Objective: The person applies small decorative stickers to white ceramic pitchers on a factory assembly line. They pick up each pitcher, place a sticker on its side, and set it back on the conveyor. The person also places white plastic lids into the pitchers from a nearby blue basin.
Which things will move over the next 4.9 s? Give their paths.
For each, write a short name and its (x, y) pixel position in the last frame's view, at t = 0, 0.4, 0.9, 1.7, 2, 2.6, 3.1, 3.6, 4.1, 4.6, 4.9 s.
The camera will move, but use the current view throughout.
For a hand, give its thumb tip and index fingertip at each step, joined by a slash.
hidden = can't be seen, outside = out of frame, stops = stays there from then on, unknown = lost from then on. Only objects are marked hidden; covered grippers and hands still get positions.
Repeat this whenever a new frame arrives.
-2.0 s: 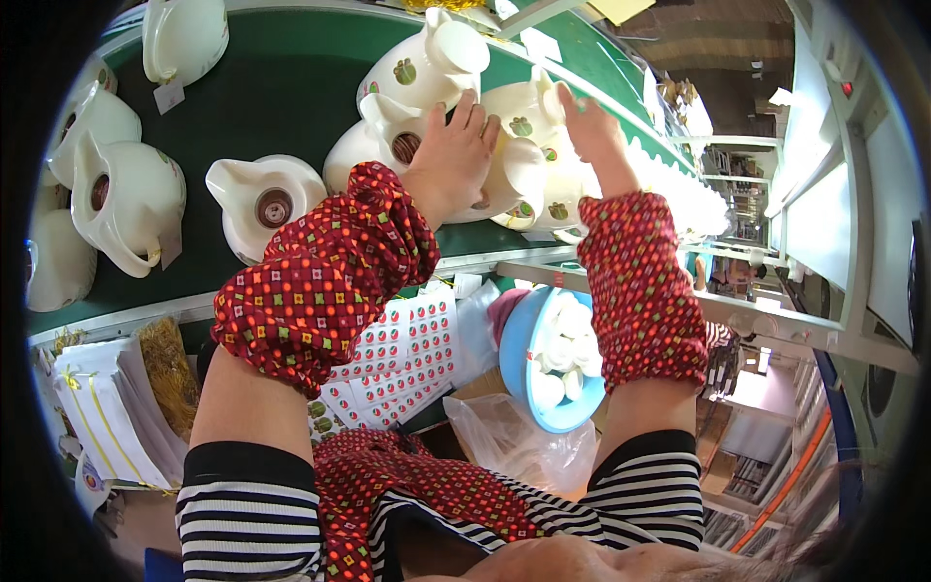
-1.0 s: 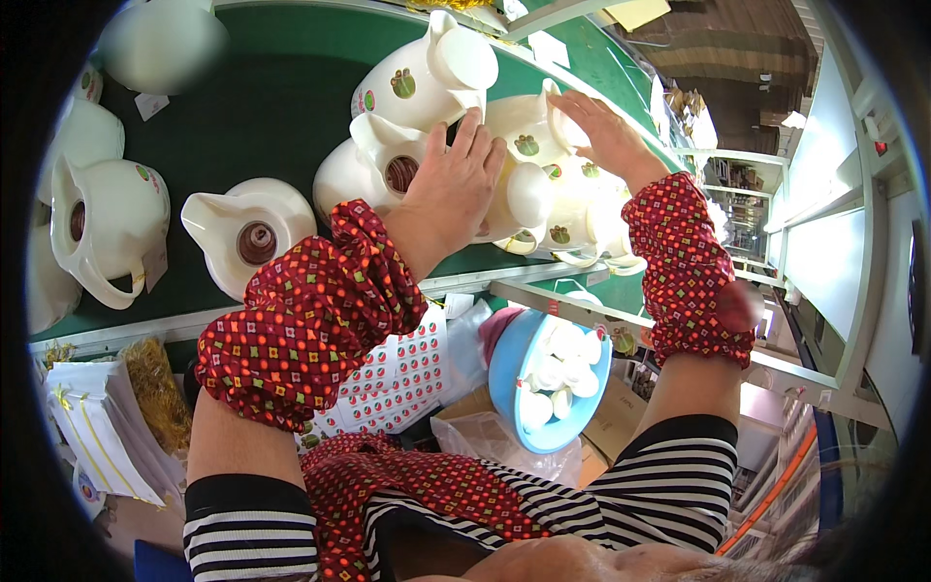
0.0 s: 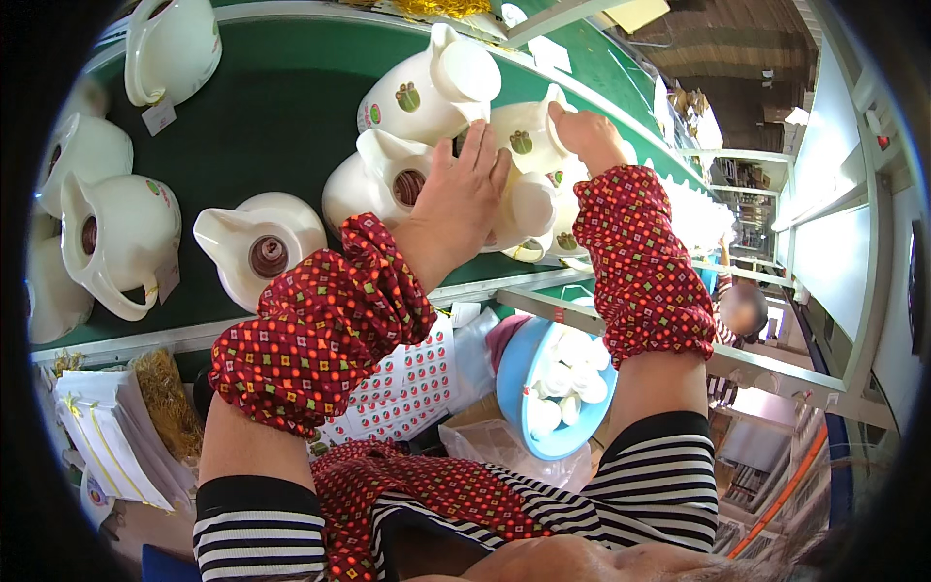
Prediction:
white plastic lid: hidden hidden hidden hidden hidden hidden hidden (528, 327) (561, 338) (270, 230) (308, 226)
white plastic lid: hidden hidden hidden hidden hidden hidden hidden (550, 371) (605, 413) (525, 280) (441, 156)
left hand: (487, 228)/(501, 152) (491, 231)/(504, 156) (495, 221)/(510, 153) (500, 218)/(509, 151) (500, 213)/(510, 151) (532, 225)/(525, 192) (528, 250)/(549, 201) (521, 343)/(531, 307) (559, 368)/(565, 325) (326, 270)/(305, 196) (338, 260)/(320, 184)
right hand: (552, 104)/(576, 131) (454, 77)/(487, 41) (505, 97)/(450, 76) (472, 89)/(481, 46) (457, 97)/(481, 50) (458, 39)/(487, 56) (551, 373)/(558, 362) (536, 372)/(540, 355) (623, 408)/(618, 380) (555, 239)/(524, 225) (465, 119)/(458, 123)

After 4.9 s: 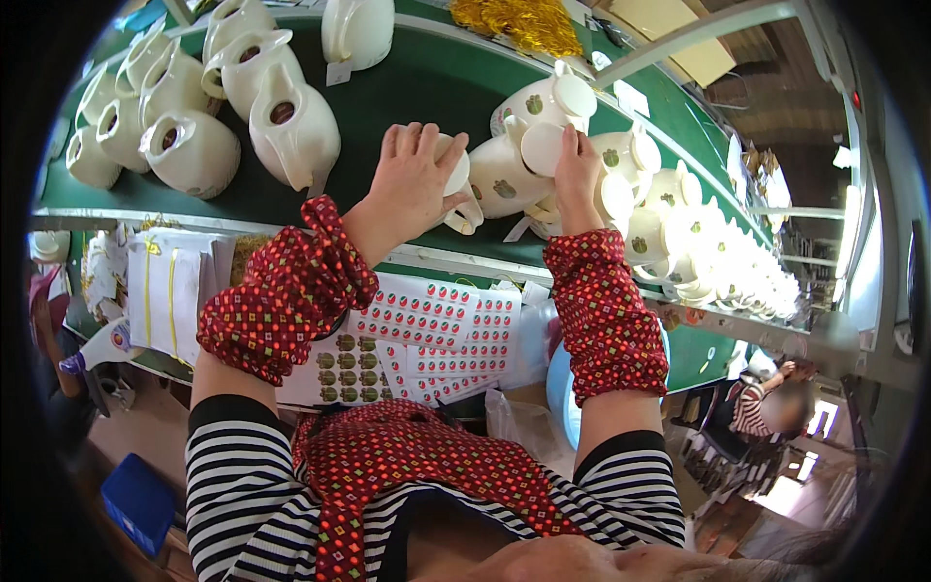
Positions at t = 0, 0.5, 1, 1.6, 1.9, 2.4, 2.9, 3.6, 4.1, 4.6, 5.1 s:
white plastic lid: (445, 164) hidden hidden hidden hidden (451, 167) (438, 172) (453, 171) (464, 168) stops
white plastic lid: (545, 148) (545, 157) (550, 161) (552, 162) (553, 161) (563, 164) stops
left hand: (460, 196)/(462, 137) (508, 210)/(517, 133) (507, 220)/(501, 164) (504, 221)/(487, 184) (503, 223)/(488, 186) (445, 200)/(397, 99) (458, 223)/(426, 150) stops
right hand: (565, 127)/(559, 132) (542, 187)/(545, 136) (542, 183)/(546, 127) (556, 199)/(540, 139) (527, 166)/(572, 157) (453, 185)/(469, 131) (465, 196)/(431, 164) (494, 188)/(439, 178) (479, 200)/(462, 146) (467, 207)/(467, 148) (457, 207)/(482, 155)

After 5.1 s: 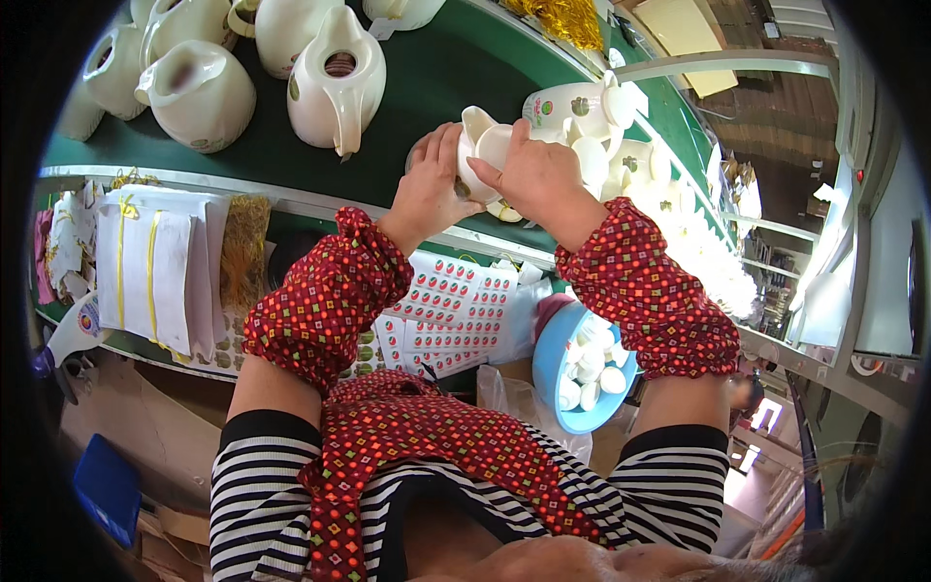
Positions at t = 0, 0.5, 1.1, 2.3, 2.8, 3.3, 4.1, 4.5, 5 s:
white pitcher with hang tag: (336, 86) (336, 86) (336, 86) (336, 86) (336, 86) (351, 96) (377, 318) (387, 343) (383, 348)
white plastic lid: (498, 150) (496, 148) (515, 162) stops
sheet of red stickers: (429, 287) (429, 287) (428, 296) (441, 435) (411, 363) (390, 309) stops
small red and green sticker: hidden hidden hidden hidden hidden (510, 374) (483, 465) (438, 459) (421, 454)
left hand: (478, 206)/(461, 129) (479, 203)/(463, 131) (405, 278)/(414, 251) (427, 380)/(426, 369) (413, 321)/(412, 310) (324, 106)/(329, 53) (378, 242)/(373, 252) (399, 265)/(396, 268) (400, 263)/(396, 270)
right hand: (483, 187)/(512, 137) (469, 156)/(504, 127) (463, 284)/(474, 268) (490, 404)/(529, 395) (499, 377)/(548, 350) (516, 375)/(569, 335) (497, 452)/(571, 398) (445, 448)/(473, 400) (426, 438)/(434, 416)

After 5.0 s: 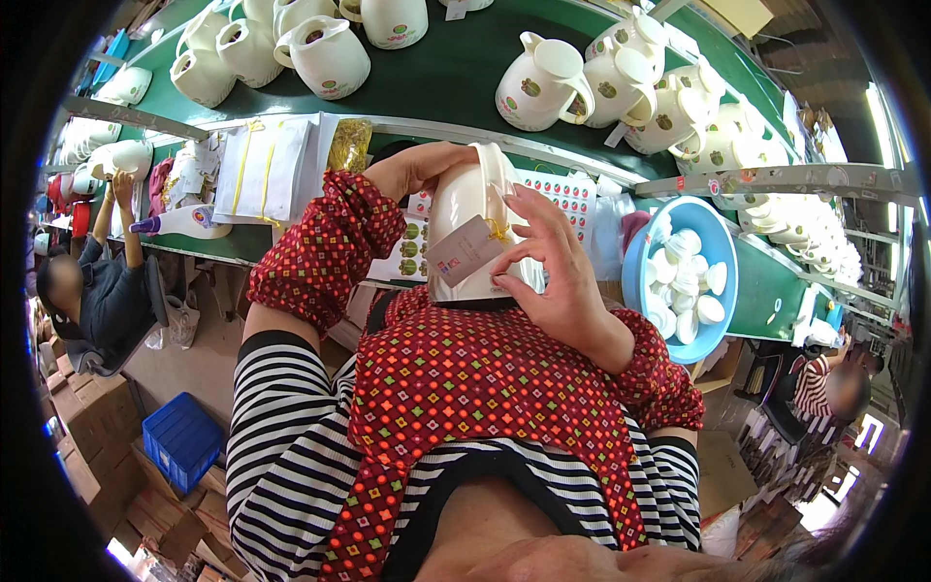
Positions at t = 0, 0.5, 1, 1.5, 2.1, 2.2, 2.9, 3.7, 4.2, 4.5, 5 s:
white pitcher with hang tag: (474, 230) (473, 229) (443, 132) outside (563, 32) stops
white pitcher with hang tag: outside outside outside outside outside outside outside (457, 224) (451, 227) stops
small red and green sticker: hidden hidden hidden hidden hidden hidden hidden (528, 255) (477, 273) (473, 271) (473, 281)
left hand: (485, 151)/(487, 172) (471, 154)/(475, 168) (418, 91)/(419, 98) outside outside outside outside (472, 155)/(457, 174) (463, 152)/(456, 175) stops
right hand: (505, 278)/(503, 205) (479, 251)/(545, 168) (507, 268)/(579, 171) (534, 254)/(599, 191) (533, 244)/(584, 195) (535, 242)/(587, 195) (573, 211)/(620, 162) (542, 282)/(584, 173) (485, 278)/(498, 187) (482, 279)/(481, 188) (470, 259)/(502, 176)

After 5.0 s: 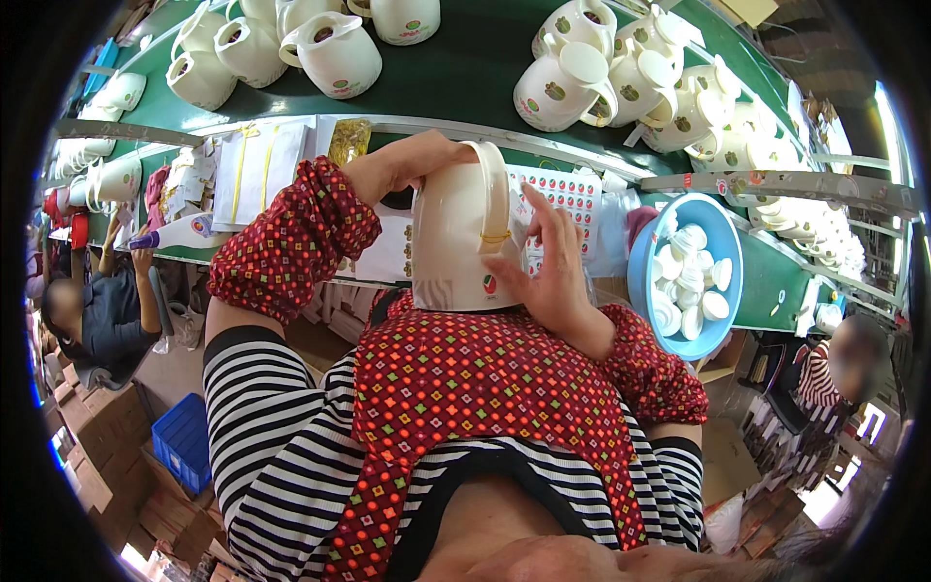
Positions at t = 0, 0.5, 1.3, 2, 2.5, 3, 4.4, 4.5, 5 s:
white pitcher with hang tag: (464, 228) (467, 80) (521, 9) stops
white pitcher with hang tag: (336, 55) (336, 55) (336, 55) (336, 57) (371, 71) (434, 121) (469, 225) (468, 221) (481, 66)
small red and green sticker: hidden hidden hidden hidden hidden (580, 187) (478, 273) (480, 275) hidden
left hand: (476, 157)/(471, 174) (467, 79)/(462, 62) (356, 20)/(324, 32) (328, 73)/(331, 41) (348, 86)/(360, 54) (419, 48)/(415, 75) (500, 147)/(495, 170) (500, 146)/(492, 169) (486, 74)/(472, 56)
right hand: (491, 268)/(523, 189) (506, 272)/(577, 185) (533, 226)/(555, 181) (526, 257)/(543, 224) (537, 249)/(549, 222) (563, 237)/(578, 203) (474, 261)/(508, 204) (471, 252)/(526, 177) (517, 245)/(561, 188)

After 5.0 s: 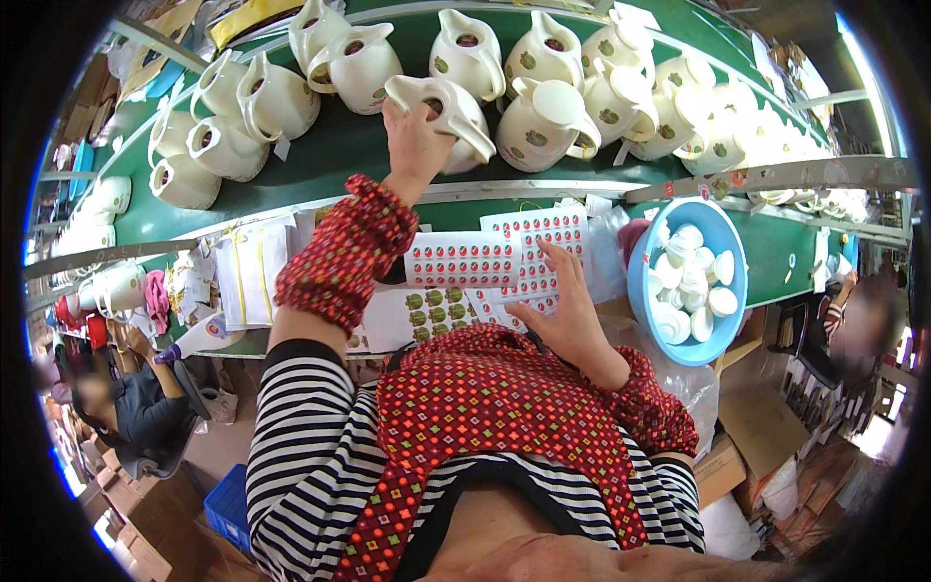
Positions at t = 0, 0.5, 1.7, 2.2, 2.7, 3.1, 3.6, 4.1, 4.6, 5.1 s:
sheet of red stickers: (463, 260) (478, 255) (483, 293) (505, 284) (518, 309) (507, 323) (501, 328) (495, 323) (489, 309) (448, 257)
left hand: (452, 131)/(434, 116) (491, 241)/(486, 207) (486, 254)/(479, 261) (509, 293)/(496, 247) (518, 309)/(516, 301) (505, 299)/(504, 285) (492, 284)/(501, 278) (484, 273)/(489, 226) (483, 253)/(486, 215) (434, 195)/(437, 179)
right hand: (511, 309)/(544, 244) (510, 256)/(526, 219) (527, 288)/(531, 247) (535, 286)/(563, 229) (535, 296)/(544, 251) (542, 288)/(548, 232) (537, 291)/(529, 264) (521, 292)/(504, 259) (515, 271)/(504, 220) (545, 253)/(556, 186)

